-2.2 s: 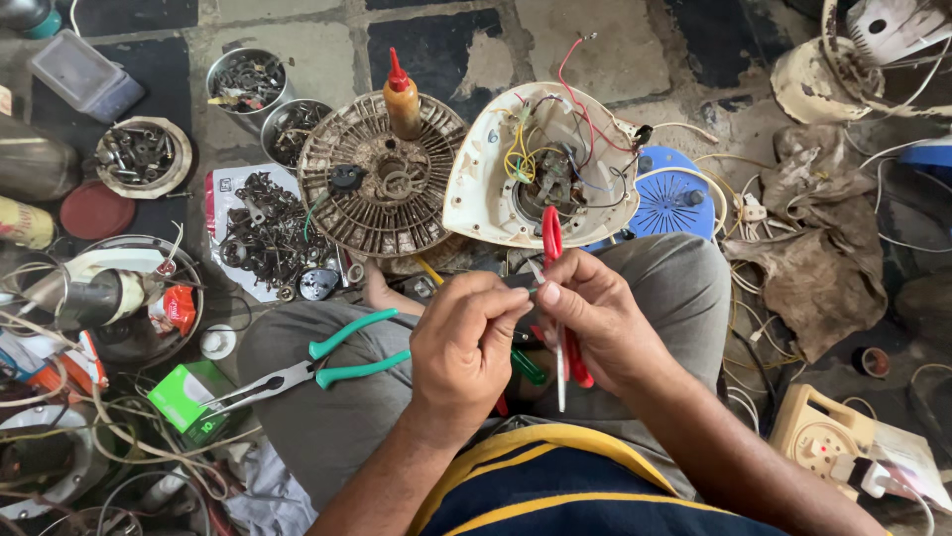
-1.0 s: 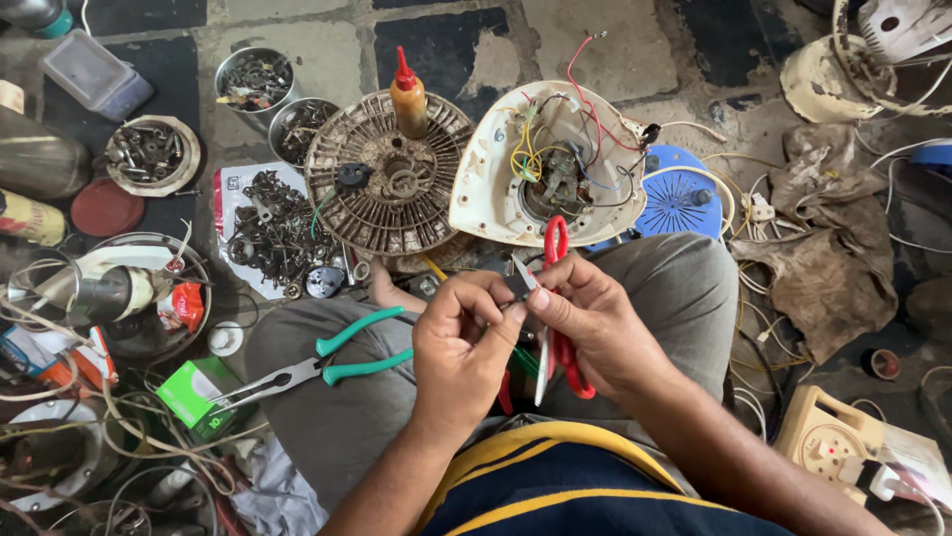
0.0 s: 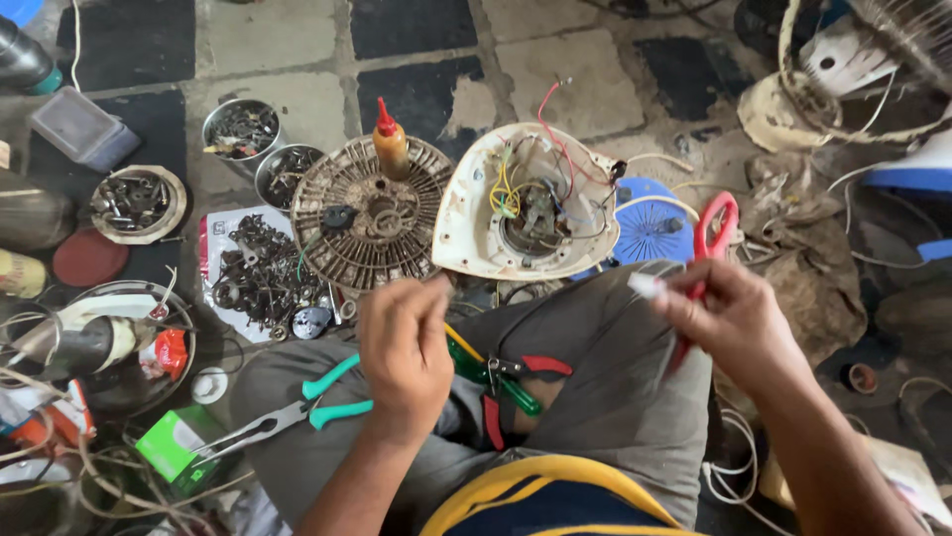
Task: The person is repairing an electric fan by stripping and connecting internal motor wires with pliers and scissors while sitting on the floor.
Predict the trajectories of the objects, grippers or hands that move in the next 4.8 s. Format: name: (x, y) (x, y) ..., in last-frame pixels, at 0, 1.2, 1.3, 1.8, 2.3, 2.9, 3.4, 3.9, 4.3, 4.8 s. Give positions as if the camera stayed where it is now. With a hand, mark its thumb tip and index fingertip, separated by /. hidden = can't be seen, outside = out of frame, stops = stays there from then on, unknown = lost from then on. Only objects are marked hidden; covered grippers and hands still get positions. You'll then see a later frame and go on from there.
red-handled scissors: (696, 280) (652, 407) stops
short green wire piece: hidden (486, 204) (486, 205) (500, 210) (507, 206) (505, 209) (500, 210) stops
left hand: (437, 306)/(440, 291) (481, 210)/(478, 202) (483, 212)/(482, 205) (492, 217)/(489, 211) (492, 212)/(490, 209) (486, 213)/(484, 208) stops
right hand: (652, 305)/(659, 295) (500, 204)/(501, 194) (498, 208)/(496, 195) (511, 209)/(514, 203) (524, 205)/(525, 202) (518, 216)/(517, 221) (511, 215)/(518, 209) (508, 222)/(511, 207) stops

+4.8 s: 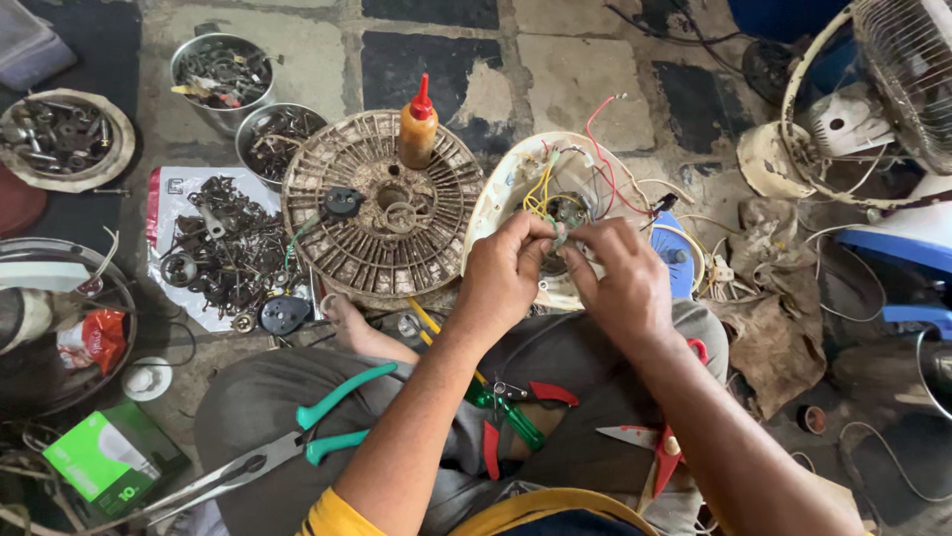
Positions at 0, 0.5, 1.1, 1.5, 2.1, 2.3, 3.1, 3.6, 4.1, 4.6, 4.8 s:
short green wire piece: (561, 234) (562, 238) (556, 234) (555, 247) (560, 240) (558, 238) (522, 243) stops
left hand: (546, 240)/(549, 231) (547, 243)/(549, 233) (545, 245)/(546, 237) (544, 246)/(547, 241) (549, 257)/(555, 244) (547, 251)/(549, 241) (516, 241)/(510, 239) (514, 244)/(506, 240) stops
right hand: (571, 254)/(582, 236) (572, 258)/(582, 238) (570, 256)/(570, 242) (569, 242)/(550, 240) (559, 240)/(572, 238) (568, 244)/(564, 224) (540, 252)/(530, 236) (532, 251)/(525, 237) (537, 253)/(524, 233) (536, 256)/(528, 242) (534, 257)/(530, 242)

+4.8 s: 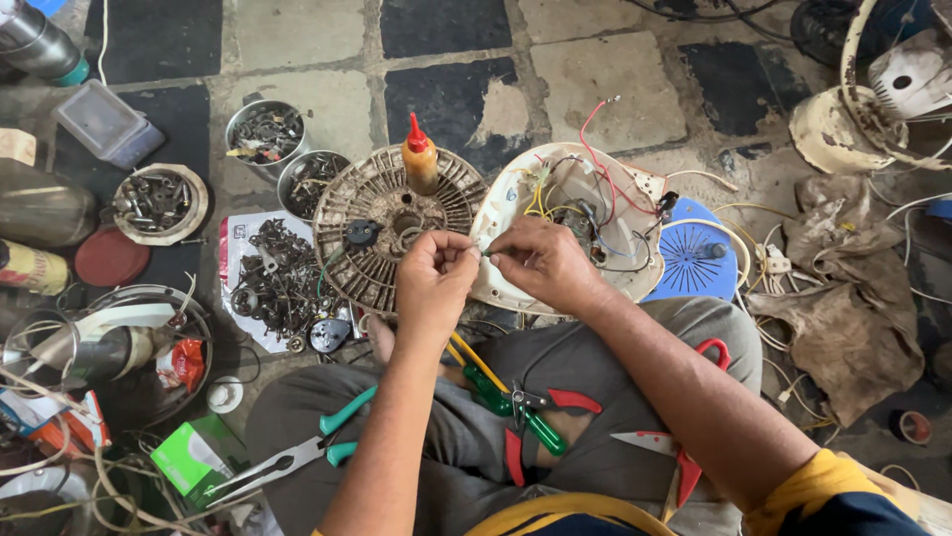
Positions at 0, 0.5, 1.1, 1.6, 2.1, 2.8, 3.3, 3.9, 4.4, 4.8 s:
white plastic motor housing with wires: (567, 225) (567, 225) (567, 225) (567, 225) (567, 225) (567, 225) (567, 225) (567, 225) (539, 248) (525, 248)
left hand: (477, 250)/(470, 247) (477, 250)/(471, 248) (474, 255)/(470, 250) (466, 255)/(465, 248) (447, 237)/(441, 223) (622, 435)/(629, 395) (470, 252)/(462, 238) (485, 241)/(481, 238) (484, 210)/(492, 189) (491, 201)/(497, 193)
right hand: (500, 262)/(495, 248) (498, 262)/(495, 241) (493, 266)/(485, 246) (488, 262)/(478, 245) (484, 267)/(474, 247) (495, 265)/(496, 243) (489, 254)/(493, 236) (497, 263)/(501, 248) (535, 234)/(535, 213) (539, 244)/(547, 222)

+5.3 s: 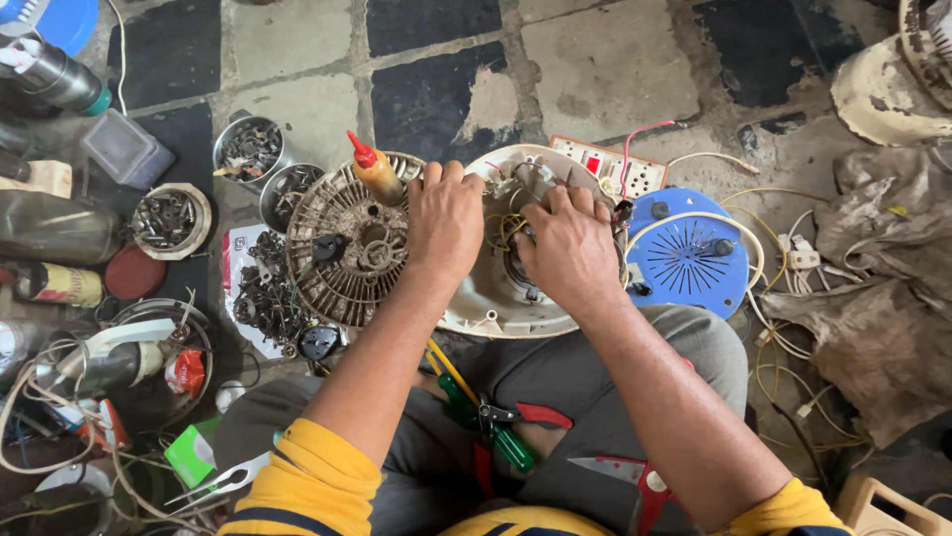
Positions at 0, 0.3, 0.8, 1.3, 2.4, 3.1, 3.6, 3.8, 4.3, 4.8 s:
white plastic motor housing with wires: (521, 243) (522, 243) (525, 243) (523, 242) (560, 211) stops
left hand: (468, 196)/(470, 194) (474, 198)/(474, 196) (475, 199)/(474, 195) (465, 197)/(459, 196) (431, 280)/(424, 275) (436, 259)/(426, 255) (458, 253)/(453, 242) (452, 251)/(449, 242) (454, 258)/(455, 246) (466, 254)/(463, 242)
right hand: (519, 243)/(526, 215) (520, 243)/(524, 215) (521, 242)/(528, 214) (518, 242)/(527, 214) (466, 275)/(457, 261) (471, 267)/(469, 252) (478, 254)/(480, 245) (472, 251)/(473, 240) (473, 257)/(476, 250) (483, 249)/(482, 248)

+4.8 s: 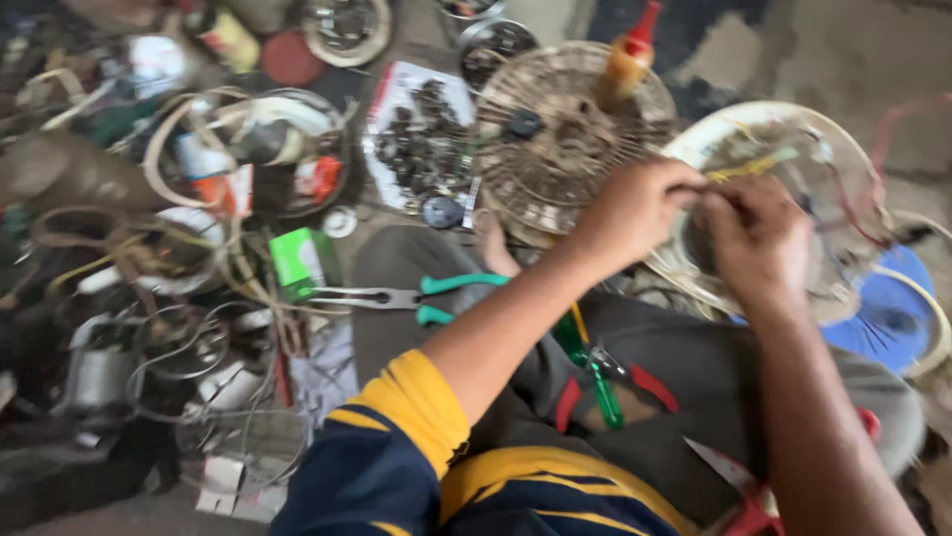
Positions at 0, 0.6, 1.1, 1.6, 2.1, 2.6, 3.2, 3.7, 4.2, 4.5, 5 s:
teal-handled long-nose pliers: (405, 299) (405, 299) (405, 299) (434, 306) (576, 351) (550, 396) stops
short green wire piece: hidden hidden hidden hidden hidden hidden hidden hidden (700, 174) (728, 180) (720, 177)
left hand: (700, 195)/(704, 182) (712, 195)/(710, 182) (690, 184)/(690, 117) (515, 335)/(499, 304) (586, 366)/(577, 343) (414, 316)/(415, 306) (418, 341)/(420, 337) (374, 236)/(381, 225) (679, 171)/(683, 151) (703, 173)/(702, 164) (714, 187)/(718, 166)
right hand: (712, 199)/(710, 198) (713, 196)/(712, 191) (710, 208)/(718, 172) (763, 239)/(753, 215) (807, 257)/(777, 236) (825, 250)/(796, 235) (800, 246)/(770, 230) (796, 261)/(789, 233) (716, 195)/(727, 175) (739, 201)/(748, 184) (729, 190)/(737, 177)

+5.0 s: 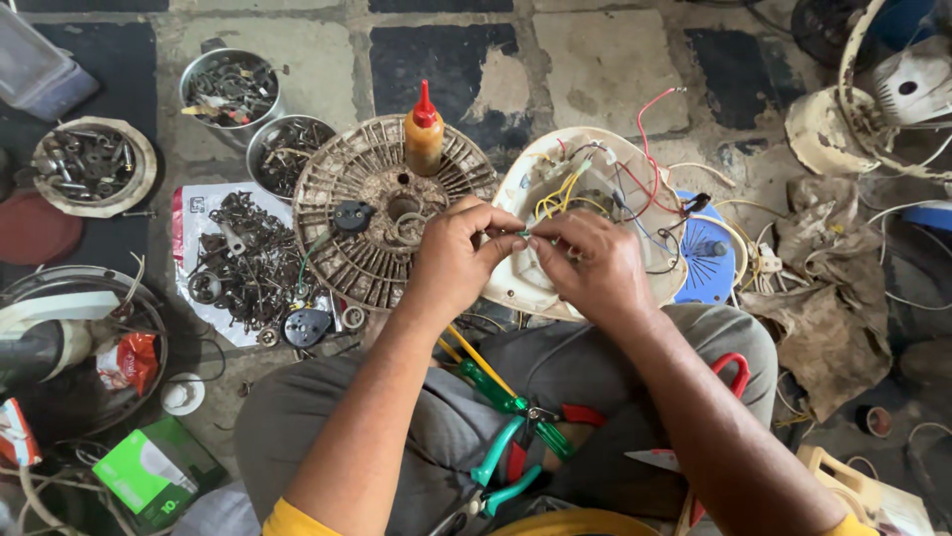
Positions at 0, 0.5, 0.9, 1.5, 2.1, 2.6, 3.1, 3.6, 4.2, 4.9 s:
short green wire piece: (525, 234) (559, 230) (575, 226) (572, 226) (573, 226) (567, 225) (561, 213) (460, 194) hidden hidden
left hand: (524, 244)/(519, 225) (546, 227)/(549, 216) (562, 224)/(561, 215) (560, 219)/(557, 210) (558, 220)/(558, 209) (555, 217)/(553, 209) (548, 210)/(544, 203) (445, 206)/(442, 205) (431, 206)/(463, 177) (494, 218)/(504, 198)
right hand: (537, 243)/(538, 230) (569, 241)/(577, 237) (587, 234)/(581, 242) (574, 236)/(576, 240) (579, 234)/(577, 245) (573, 236)/(574, 242) (563, 249)/(570, 251) (575, 248)/(583, 248) stops

